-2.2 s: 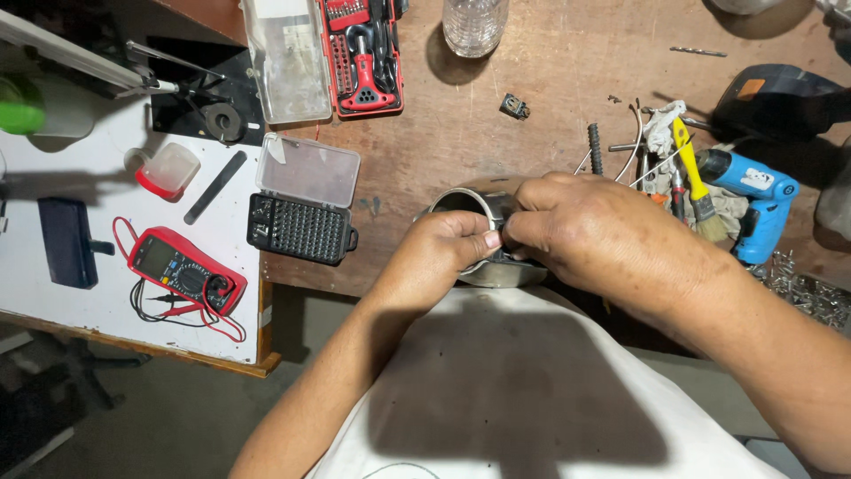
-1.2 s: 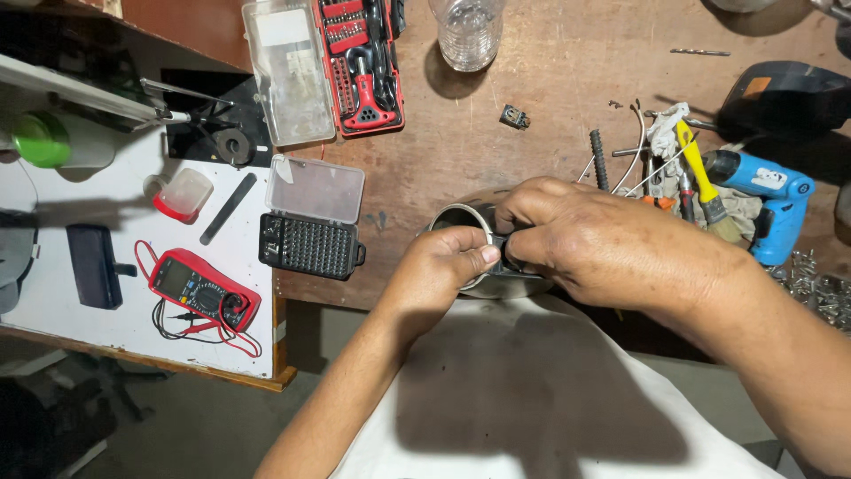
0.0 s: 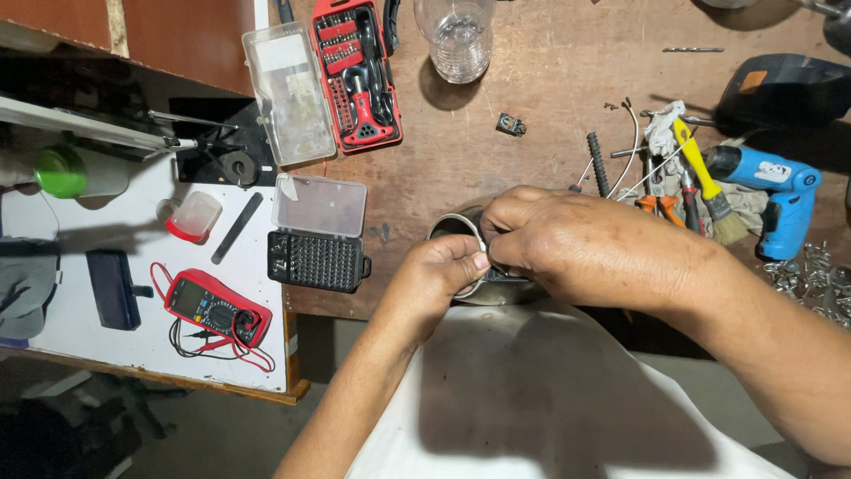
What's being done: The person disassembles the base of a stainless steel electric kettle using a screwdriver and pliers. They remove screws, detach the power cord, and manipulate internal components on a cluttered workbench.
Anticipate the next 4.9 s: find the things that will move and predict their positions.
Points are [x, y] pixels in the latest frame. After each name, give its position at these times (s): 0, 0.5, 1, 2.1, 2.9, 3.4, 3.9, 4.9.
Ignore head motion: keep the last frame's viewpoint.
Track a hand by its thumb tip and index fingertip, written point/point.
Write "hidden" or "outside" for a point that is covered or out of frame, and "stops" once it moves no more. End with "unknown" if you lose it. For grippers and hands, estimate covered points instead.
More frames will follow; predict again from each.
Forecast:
stainless steel electric kettle: [489, 255] [490, 256] [493, 251] [521, 252] [500, 259] stops
black and orange screwdriver: hidden hidden hidden hidden hidden [711, 240] [626, 287] [587, 301]
left hand: [488, 260]/[488, 267] [490, 263]/[495, 267] [489, 265]/[492, 272] [478, 275]/[489, 270] [450, 281]/[459, 274] [450, 287]/[461, 293] [452, 291]/[473, 290] [454, 292]/[479, 288]
right hand: [532, 270]/[510, 268] [519, 277]/[519, 269] [517, 280]/[521, 274] [690, 288]/[695, 274] [561, 238]/[554, 222] [706, 255]/[700, 226] [677, 301]/[672, 269] [616, 317]/[616, 289]

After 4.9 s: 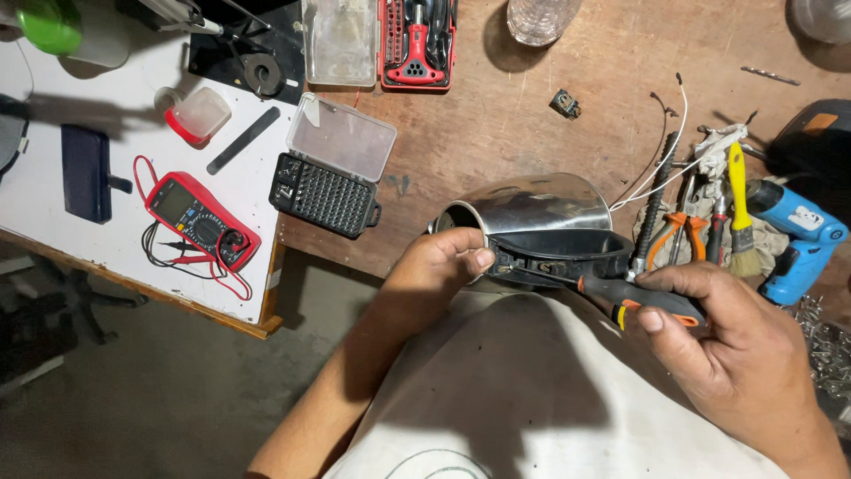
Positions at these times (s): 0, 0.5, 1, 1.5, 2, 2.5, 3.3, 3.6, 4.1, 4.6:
stainless steel electric kettle: [535, 229] [534, 228] [549, 235] [548, 241] [546, 240] [548, 239] [551, 235] stops
black and orange screwdriver: [618, 293] [614, 298] [617, 337] [639, 339] [635, 338] [646, 329] [649, 333] [648, 327] [654, 324] [647, 311]
left hand: [488, 253]/[507, 256] [492, 255]/[504, 265] [525, 269]/[536, 269] [533, 275]/[539, 281] [529, 272]/[536, 277] [530, 269]/[535, 273] stops
right hand: [647, 315]/[651, 287] [648, 343]/[648, 295] [651, 392]/[639, 335] [669, 390]/[671, 340] [668, 385]/[671, 336] [677, 371]/[682, 330] [687, 381]/[685, 333] [680, 370]/[683, 324] [685, 364]/[686, 322] [668, 351]/[673, 308]

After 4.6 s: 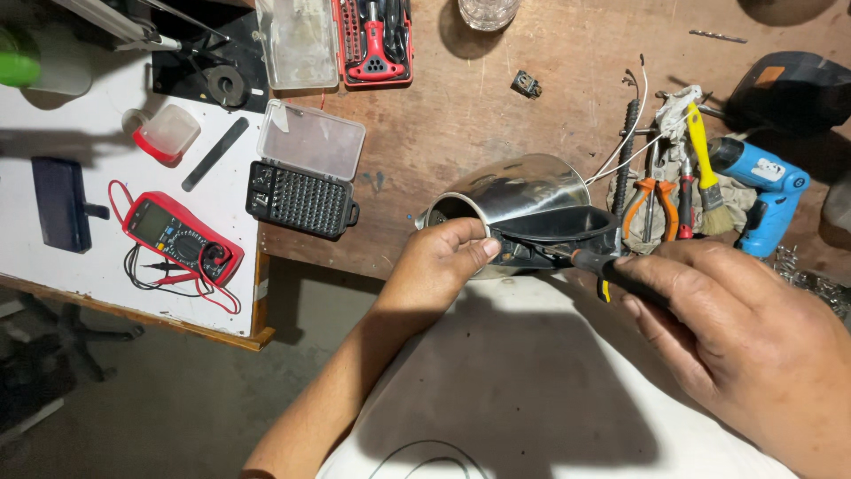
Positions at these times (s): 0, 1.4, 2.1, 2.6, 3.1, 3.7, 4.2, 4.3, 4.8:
black and orange screwdriver: [605, 267] [614, 259] [615, 258] [616, 258] [615, 264] [623, 260] [624, 270] [626, 273] [627, 278]
left hand: [493, 243]/[504, 244] [493, 241]/[502, 248] [492, 240]/[502, 247] [493, 240]/[502, 247] [499, 241]/[508, 248] [507, 243]/[515, 246] [517, 244]/[515, 253] [519, 244]/[518, 252] [522, 244]/[523, 253]
right hand: [629, 303]/[628, 261] [656, 280]/[644, 248] [657, 280]/[648, 249] [658, 283]/[646, 252] [663, 291]/[644, 256] [660, 283]/[654, 252] [642, 294]/[635, 259] [645, 297]/[641, 261] [647, 302]/[644, 269]

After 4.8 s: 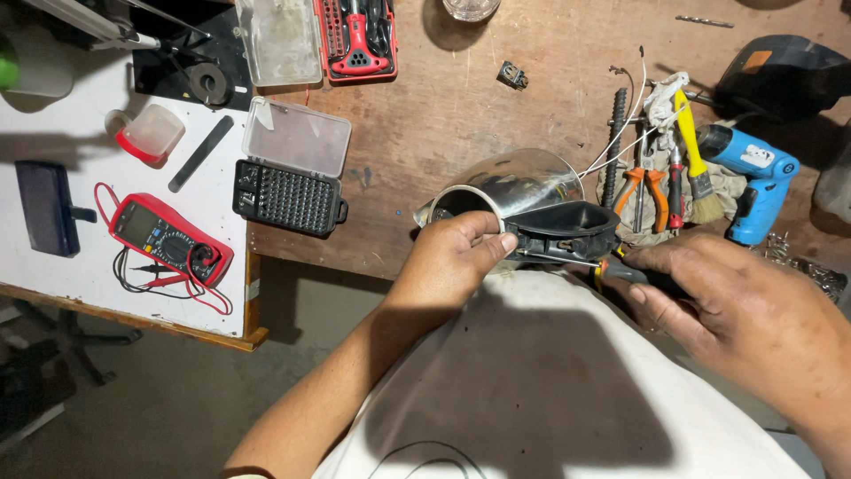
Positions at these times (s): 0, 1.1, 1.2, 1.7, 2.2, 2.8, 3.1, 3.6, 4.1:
stainless steel electric kettle: [513, 202] [529, 207] [532, 209] [552, 221] stops
black and orange screwdriver: [617, 270] [652, 294] [654, 295] [667, 315] [667, 310] [656, 298] [648, 295] [655, 299] [653, 303]
left hand: [511, 238]/[513, 247] [558, 254]/[527, 264] [563, 257]/[531, 269] [580, 272]/[563, 287] stops
right hand: [637, 294]/[635, 261] [664, 322]/[667, 289] [667, 324]/[670, 292] [674, 338]/[677, 304] [680, 334]/[675, 302] [659, 313]/[652, 294] [655, 302]/[644, 295] [653, 313]/[652, 296] [655, 315]/[653, 304]

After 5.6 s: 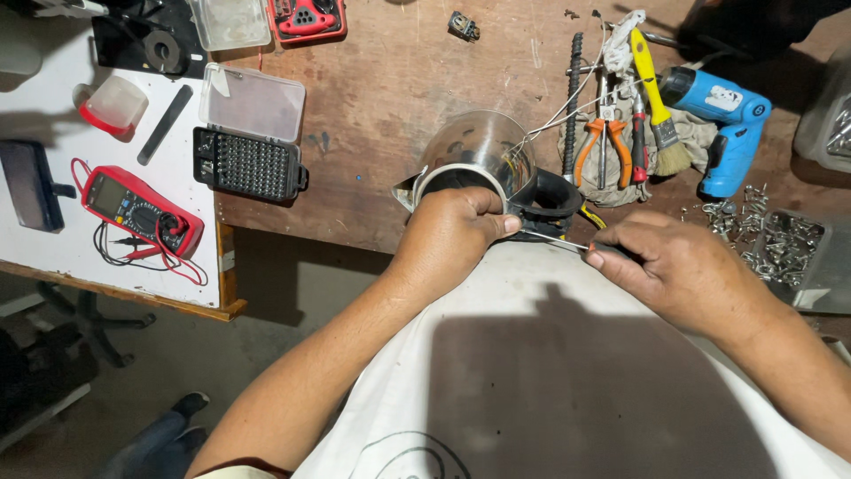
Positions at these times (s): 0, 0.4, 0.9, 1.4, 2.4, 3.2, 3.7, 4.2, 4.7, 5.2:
stainless steel electric kettle: [481, 168] [480, 169] [482, 169] [482, 170] [474, 167] [416, 156] [416, 166] [422, 156] [419, 157] [385, 147]
black and orange screwdriver: [598, 249] [588, 245] [592, 250] [600, 250] [581, 246] [564, 222] [575, 225] [521, 212] [476, 201] [476, 201]
orange-handled needle-nose pliers: [605, 132] [605, 132] [605, 132] [605, 132] [605, 132] [605, 132] [605, 132] [605, 132] [619, 146] [600, 315]
left hand: [516, 223]/[499, 237] [516, 225]/[497, 240] [515, 225]/[497, 241] [514, 227]/[493, 237] [497, 214]/[479, 230] [443, 186]/[425, 194] [430, 201]/[426, 191] [430, 179]/[426, 169] [424, 183]/[419, 172] [409, 174]/[403, 173]
right hand: [594, 261]/[593, 248] [592, 248]/[585, 244] [586, 260]/[592, 252] [587, 266]/[592, 243] [568, 263]/[581, 237] [539, 237]/[547, 207] [551, 241]/[576, 201] [565, 198]/[583, 173] [627, 151]/[656, 141] [627, 337]/[618, 296]

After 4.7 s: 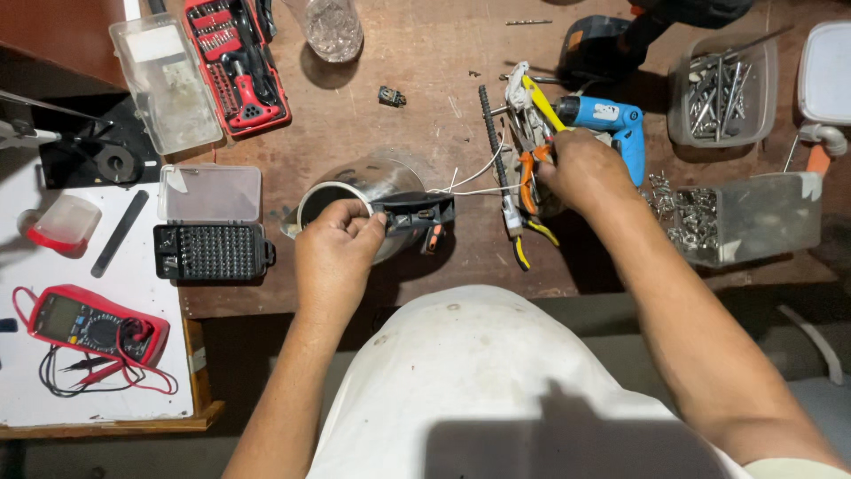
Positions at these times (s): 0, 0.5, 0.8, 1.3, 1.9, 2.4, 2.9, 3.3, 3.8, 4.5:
stainless steel electric kettle: [370, 200] [338, 196] [341, 194] [344, 202] [347, 202] [363, 191] [358, 191] [359, 190] [380, 200] [358, 213]
orange-handled needle-nose pliers: [535, 162] [560, 295] [500, 246] [453, 240] [537, 214] [536, 196] [476, 157] [470, 188] [476, 190] [500, 189]
left hand: [378, 220]/[372, 214] [364, 213]/[358, 215] [377, 222]/[366, 223] [395, 235]/[374, 238] [389, 236]/[377, 236] [376, 225]/[373, 217] [378, 224]/[375, 213] [371, 227]/[369, 218] [366, 231]/[357, 222] [329, 244]/[316, 233]
right hand: [542, 165]/[562, 153] [585, 309]/[569, 279] [515, 273]/[512, 274] [461, 247]/[483, 264] [552, 228]/[547, 247] [532, 209]/[547, 212] [475, 171]/[488, 182] [464, 207]/[483, 206] [475, 234]/[487, 211] [581, 272]/[582, 259]

